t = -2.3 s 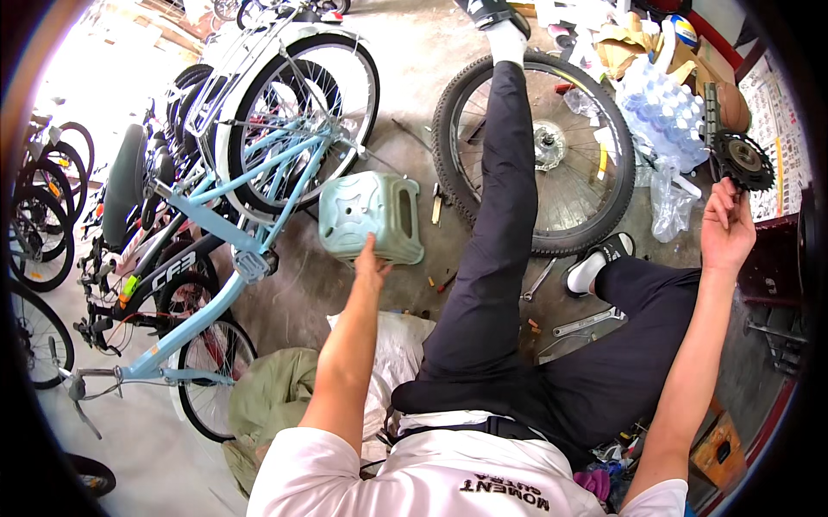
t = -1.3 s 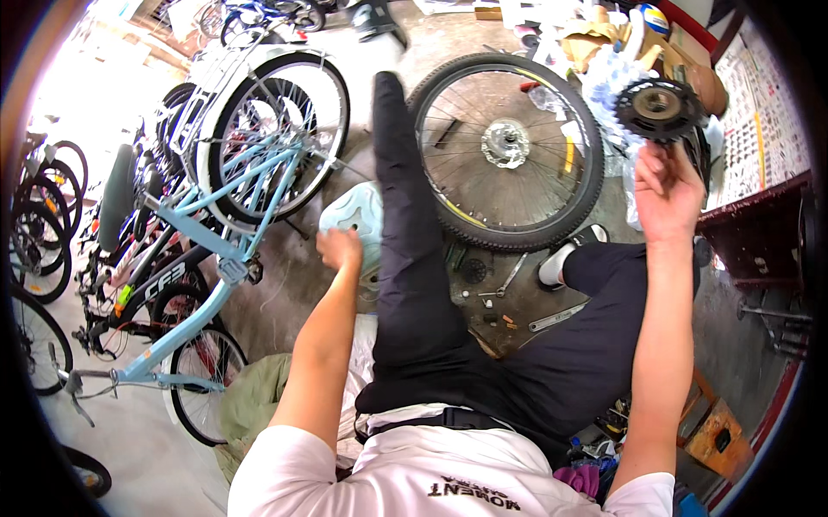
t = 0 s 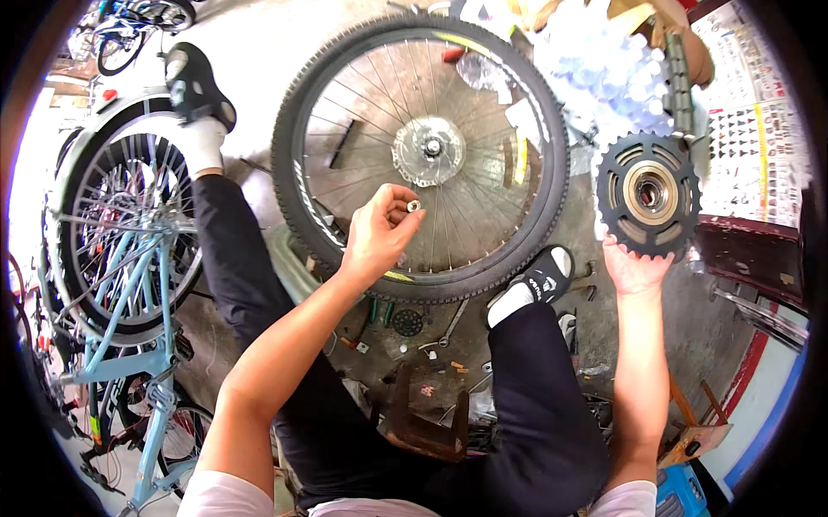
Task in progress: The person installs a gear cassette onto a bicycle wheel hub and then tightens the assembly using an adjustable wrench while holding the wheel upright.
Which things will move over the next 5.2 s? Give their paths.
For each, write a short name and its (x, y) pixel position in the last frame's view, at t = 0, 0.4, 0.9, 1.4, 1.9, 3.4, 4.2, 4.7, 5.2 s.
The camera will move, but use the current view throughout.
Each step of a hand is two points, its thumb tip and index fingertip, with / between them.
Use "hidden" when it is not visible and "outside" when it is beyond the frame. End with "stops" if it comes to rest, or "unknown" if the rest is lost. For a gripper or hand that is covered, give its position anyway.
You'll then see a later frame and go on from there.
gear cassette with socket tool: (648, 193) (583, 246) (557, 304) (595, 313) (581, 217) (457, 140) (424, 140) stops
small silver axle nut: (414, 206) (462, 235) (572, 241) (578, 229) stops
left hand: (415, 209)/(408, 199) (464, 243)/(459, 231) (567, 244)/(569, 236) (566, 233)/(574, 223) (418, 271)/(421, 261) (416, 260)/(414, 246) (417, 264)/(415, 250) stops
right hand: (672, 212)/(654, 183) (595, 257)/(575, 232) (578, 300)/(567, 279) (607, 303)/(595, 280) (602, 234)/(582, 209) (482, 139)/(475, 138) (434, 145)/(443, 134) stops

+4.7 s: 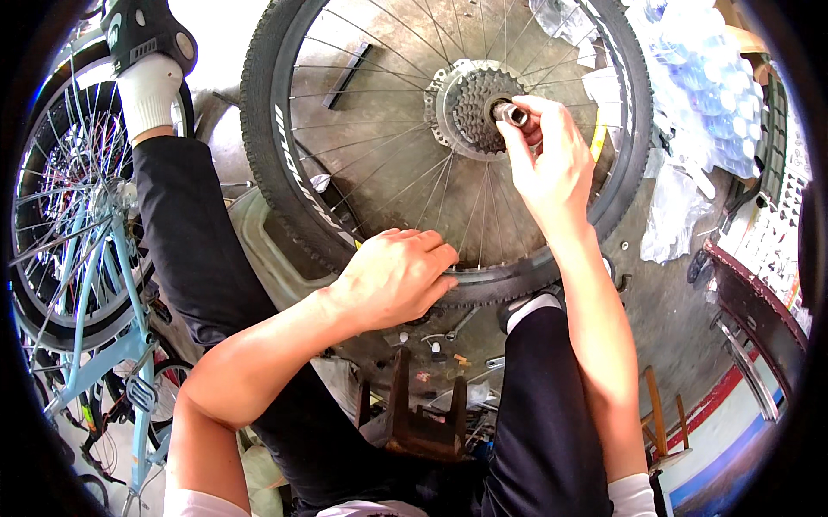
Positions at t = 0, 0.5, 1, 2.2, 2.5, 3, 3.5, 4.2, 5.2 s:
right hand: (506, 125)/(520, 107) (501, 123)/(517, 108) (495, 121)/(522, 113) (505, 122)/(512, 105) (509, 124)/(514, 106) (488, 108)/(532, 119) (497, 114)/(532, 113) (495, 110)/(532, 111) (491, 116)/(522, 106)

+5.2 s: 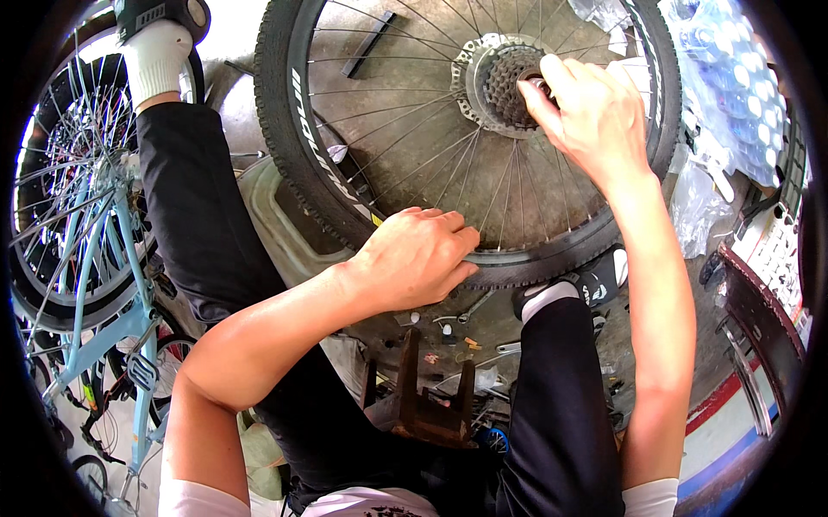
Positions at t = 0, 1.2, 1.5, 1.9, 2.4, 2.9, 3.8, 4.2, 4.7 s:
right hand: (525, 92)/(556, 84) (529, 84)/(563, 85) (530, 91)/(562, 94) (531, 90)/(557, 81) (525, 102)/(541, 82) stops

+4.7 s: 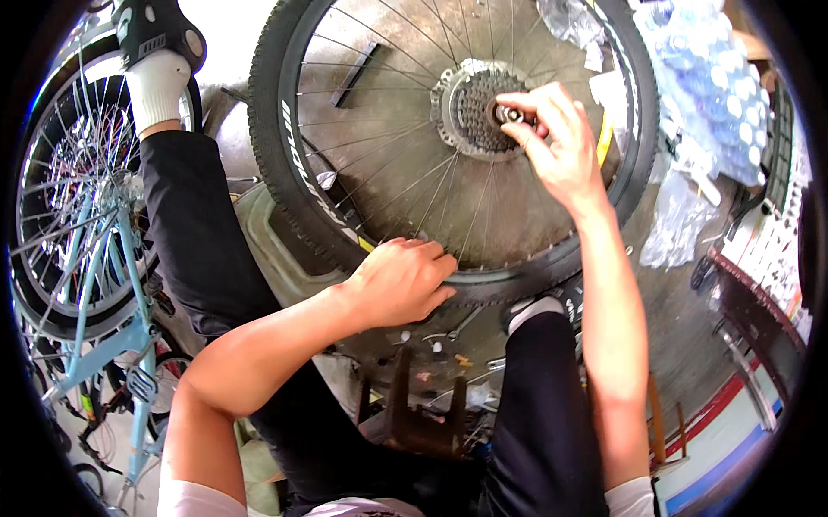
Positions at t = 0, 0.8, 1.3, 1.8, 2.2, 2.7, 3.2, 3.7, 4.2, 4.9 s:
right hand: (508, 125)/(506, 103) (498, 142)/(510, 108) (503, 137)/(506, 111) (490, 142)/(521, 108) (498, 133)/(518, 111) (488, 123)/(536, 135) (497, 125)/(530, 124) (500, 125)/(539, 124) (506, 122)/(533, 127) (510, 119)/(533, 111)

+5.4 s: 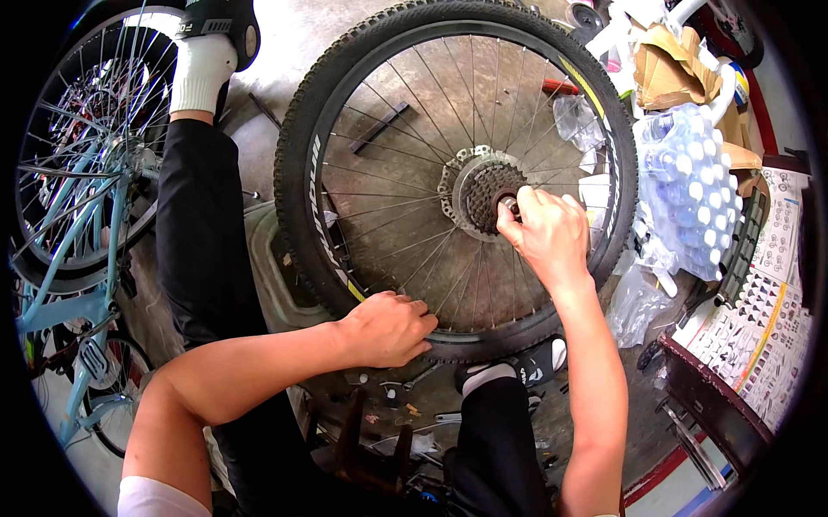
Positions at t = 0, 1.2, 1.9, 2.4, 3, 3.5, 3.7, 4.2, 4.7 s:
right hand: (506, 208)/(528, 214) (510, 211)/(529, 214) (510, 209)/(531, 215) (507, 211)/(529, 220) (503, 205)/(525, 221) (506, 207)/(526, 219) (506, 225)/(526, 230) (514, 259)/(537, 236) (510, 265)/(528, 246)

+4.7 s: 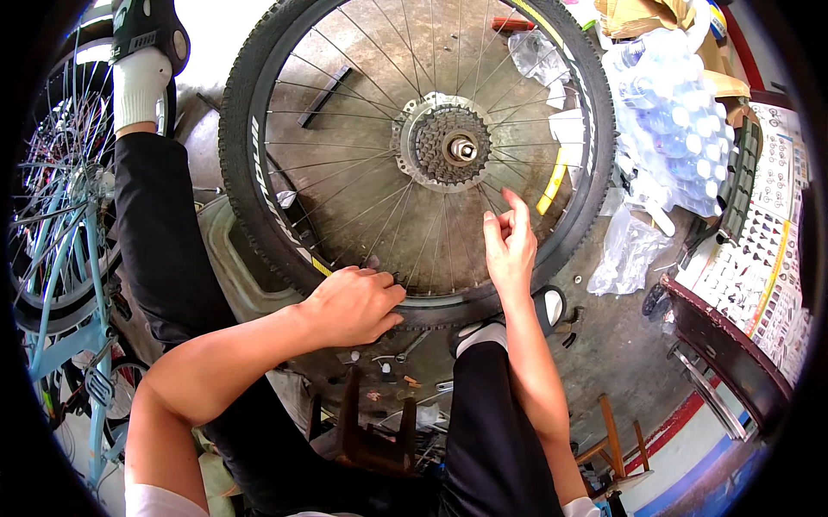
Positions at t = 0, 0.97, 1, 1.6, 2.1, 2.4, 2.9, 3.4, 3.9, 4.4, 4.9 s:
bicycle wheel with knobby tire and disc rotor: (428, 142) (435, 138) (435, 140) (447, 139) (445, 142) (446, 142) (444, 145) (437, 168) (435, 195) (443, 148) (433, 139)
left hand: (395, 323)/(390, 302) (394, 318)/(389, 299) (393, 316)/(389, 297) (379, 303)/(386, 285) (376, 299)/(380, 281) (377, 300)/(379, 282) (379, 297)/(382, 279) (379, 261)/(381, 245) (390, 271)/(388, 253) (370, 277)/(378, 259) (391, 290)/(390, 271)
right hand: (487, 217)/(505, 194) (564, 165)/(577, 150) (556, 170)/(569, 154) (554, 256)/(566, 242) (587, 270)/(609, 263) (597, 261)/(622, 259) (602, 281)/(625, 276) (496, 384)/(509, 374) (455, 390)/(462, 385) (530, 378)/(539, 379) (518, 301)/(532, 276)

